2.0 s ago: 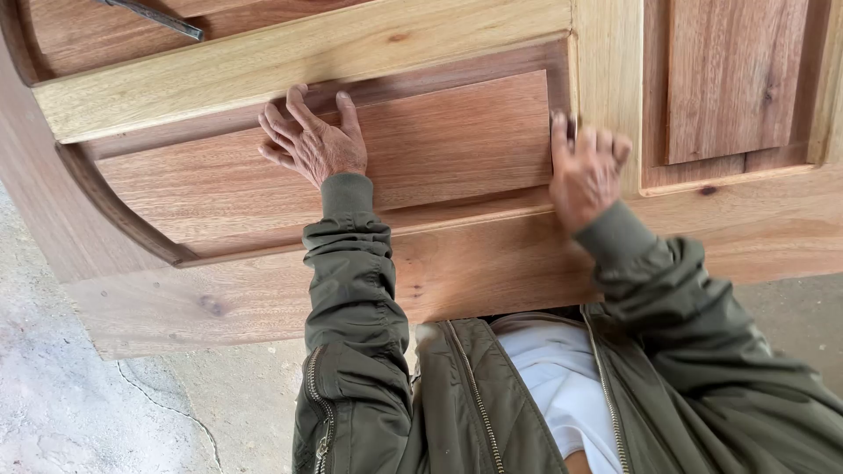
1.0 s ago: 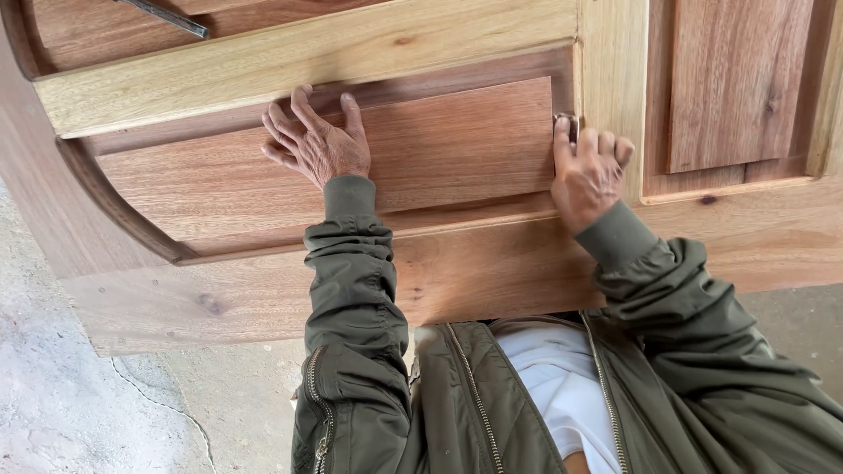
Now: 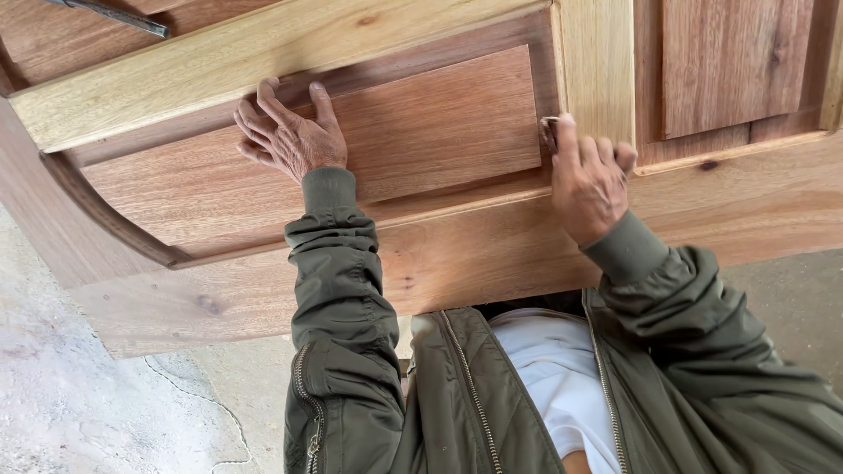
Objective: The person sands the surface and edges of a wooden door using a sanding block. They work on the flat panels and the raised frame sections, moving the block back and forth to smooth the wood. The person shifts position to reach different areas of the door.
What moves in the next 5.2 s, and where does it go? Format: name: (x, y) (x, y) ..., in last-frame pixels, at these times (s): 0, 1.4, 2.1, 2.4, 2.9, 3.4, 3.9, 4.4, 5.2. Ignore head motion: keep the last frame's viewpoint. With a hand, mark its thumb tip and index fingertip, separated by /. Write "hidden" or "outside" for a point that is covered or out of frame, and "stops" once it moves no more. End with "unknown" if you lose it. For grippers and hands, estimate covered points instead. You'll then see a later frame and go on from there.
small folded sandpaper: (549, 130) (534, 77) (538, 93) (531, 40) (529, 36) (528, 46) (532, 77) (531, 89) (460, 48)
left hand: (315, 88)/(273, 84) (312, 84)/(269, 82) (319, 86)/(274, 82) (335, 89)/(290, 74) (328, 88)/(291, 73) (329, 90)/(294, 75) (329, 92)/(296, 76) (334, 93)/(296, 75) (465, 48)/(456, 47)
right hand: (567, 147)/(570, 114) (549, 79)/(538, 98) (544, 105)/(544, 113) (527, 49)/(533, 53) (534, 39)/(535, 49) (536, 51)/(530, 61) (542, 86)/(532, 101) (526, 100)/(529, 101) (576, 187)/(619, 158)

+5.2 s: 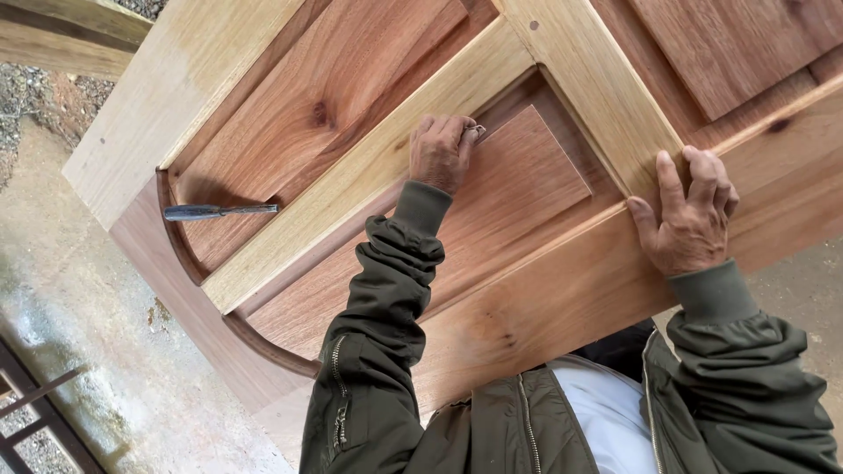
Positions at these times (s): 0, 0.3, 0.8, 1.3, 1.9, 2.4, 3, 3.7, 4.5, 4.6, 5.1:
small folded sandpaper: (476, 130) (487, 122) (494, 119) (527, 86) (518, 106) (550, 109) (587, 208) (604, 187) (576, 163) (577, 164) (587, 183)
left hand: (480, 129)/(473, 131) (489, 117)/(484, 123) (499, 114)/(486, 124) (527, 80)/(521, 95) (523, 105)/(514, 108) (561, 105)/(552, 113) (545, 219)/(547, 204) (436, 215)/(416, 200) stops
right hand: (631, 198)/(662, 158) (634, 192)/(664, 153) (633, 186)/(660, 146) (632, 190)/(662, 149) (635, 189)/(663, 148) (636, 194)/(665, 153) (600, 205)/(600, 192) (597, 190)/(611, 186) (594, 159)/(588, 172) (590, 155)/(594, 173) (595, 177)/(585, 176)

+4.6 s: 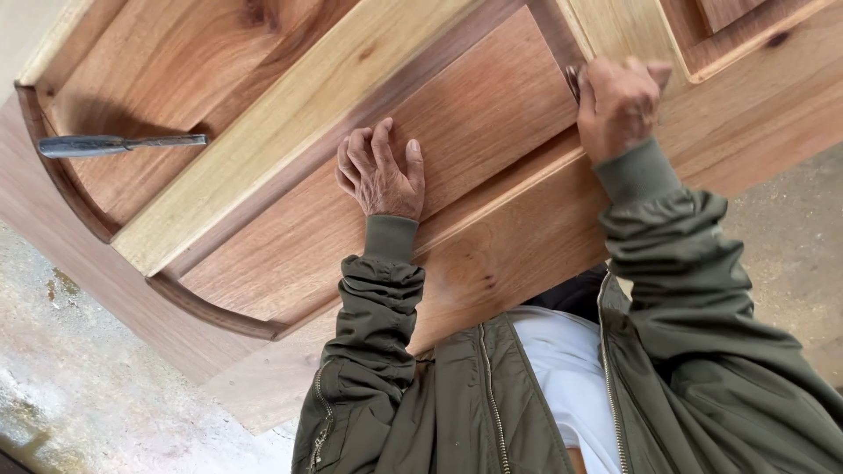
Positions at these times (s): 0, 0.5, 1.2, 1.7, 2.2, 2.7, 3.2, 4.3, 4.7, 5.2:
small folded sandpaper: (573, 82) (583, 103) outside (535, 1) outside (642, 94) (614, 105) outside outside (600, 89)
left hand: (412, 143)/(388, 124) (414, 143)/(391, 123) (414, 136)/(389, 122) (416, 135)/(390, 121) (418, 137)/(392, 123) (414, 131)/(387, 118) (375, 81)/(341, 67) (358, 17)/(339, 11) (351, 13)/(341, 10) (358, 11)/(347, 11)
right hand: (587, 70)/(591, 91) (592, 97)/(582, 95) outside outside/(556, 10) (565, 7)/(546, 8) (645, 90)/(649, 75) (613, 99)/(627, 106) outside outside (587, 81)/(605, 94)

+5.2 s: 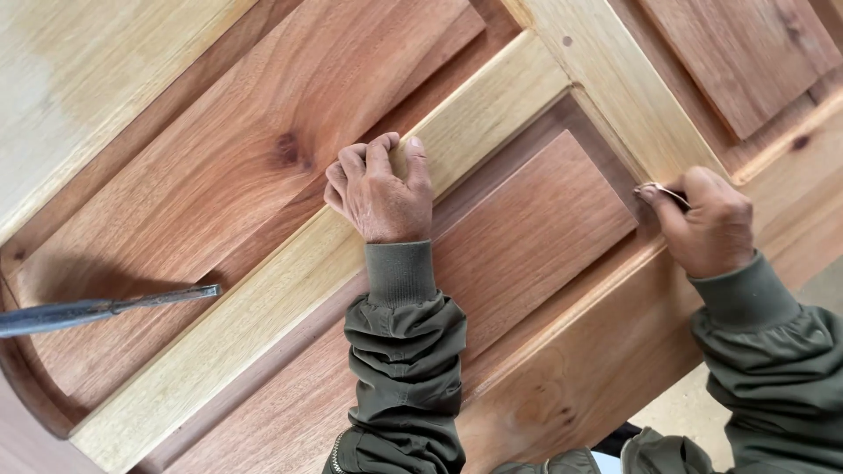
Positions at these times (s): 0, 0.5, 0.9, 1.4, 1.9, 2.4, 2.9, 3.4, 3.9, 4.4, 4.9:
small folded sandpaper: (663, 194) (627, 121) (615, 98) (692, 215) (671, 207) (652, 188) (654, 188) (656, 188) (664, 190) (671, 192) (681, 203)
right hand: (645, 186)/(669, 198) (600, 120)/(643, 138) (584, 106)/(610, 102) (667, 217)/(703, 222) (655, 205)/(681, 210) (651, 184)/(672, 203) (658, 197)/(674, 199) (653, 169)/(667, 172) (636, 150)/(651, 155) (667, 194)/(700, 200) (681, 196)/(694, 209)

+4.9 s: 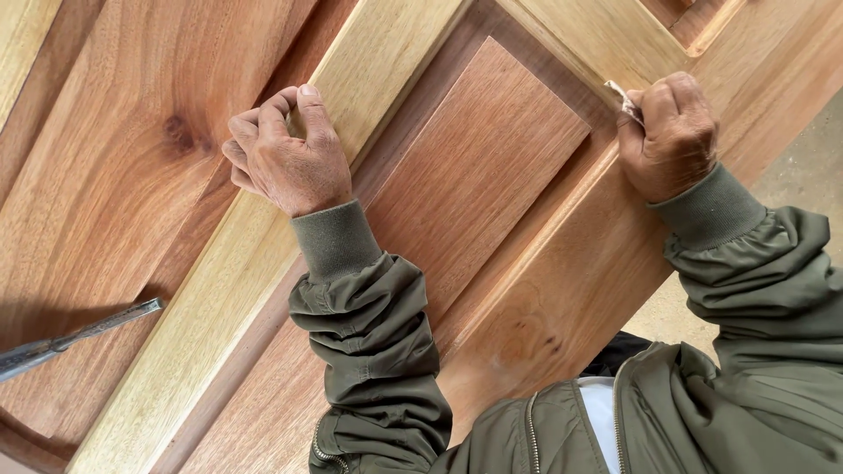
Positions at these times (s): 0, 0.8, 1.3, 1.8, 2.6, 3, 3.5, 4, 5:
small folded sandpaper: (626, 101) (558, 59) hidden hidden (608, 92) (594, 79) (568, 55) (523, 11) (658, 110)
right hand: (625, 93)/(641, 105) (571, 56)/(587, 81) unknown

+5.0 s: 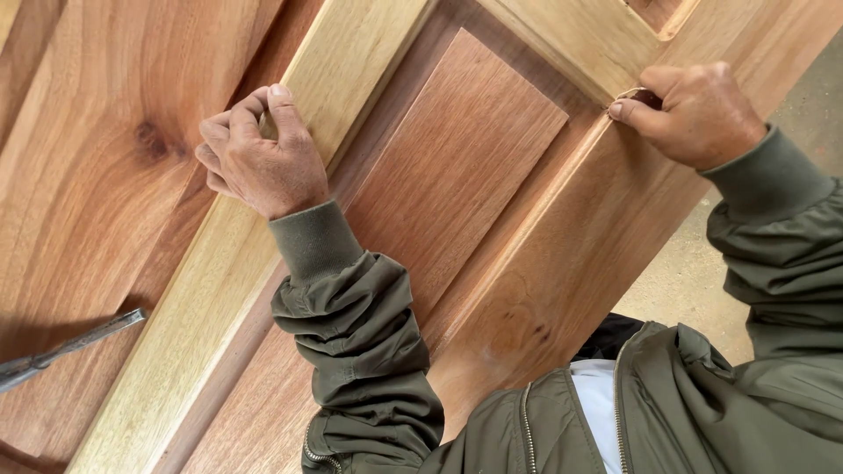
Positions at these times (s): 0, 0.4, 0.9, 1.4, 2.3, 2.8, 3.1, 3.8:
small folded sandpaper: (635, 97) (626, 96) (620, 88) (641, 90) (605, 79) (603, 89) (602, 95) (599, 105)
right hand: (613, 106)/(669, 118) (607, 96)/(645, 114) (600, 95)/(644, 105) (609, 97)/(657, 108) (596, 82)/(627, 88) (618, 99)/(630, 111) (606, 100)/(631, 105) (580, 111)/(597, 109)

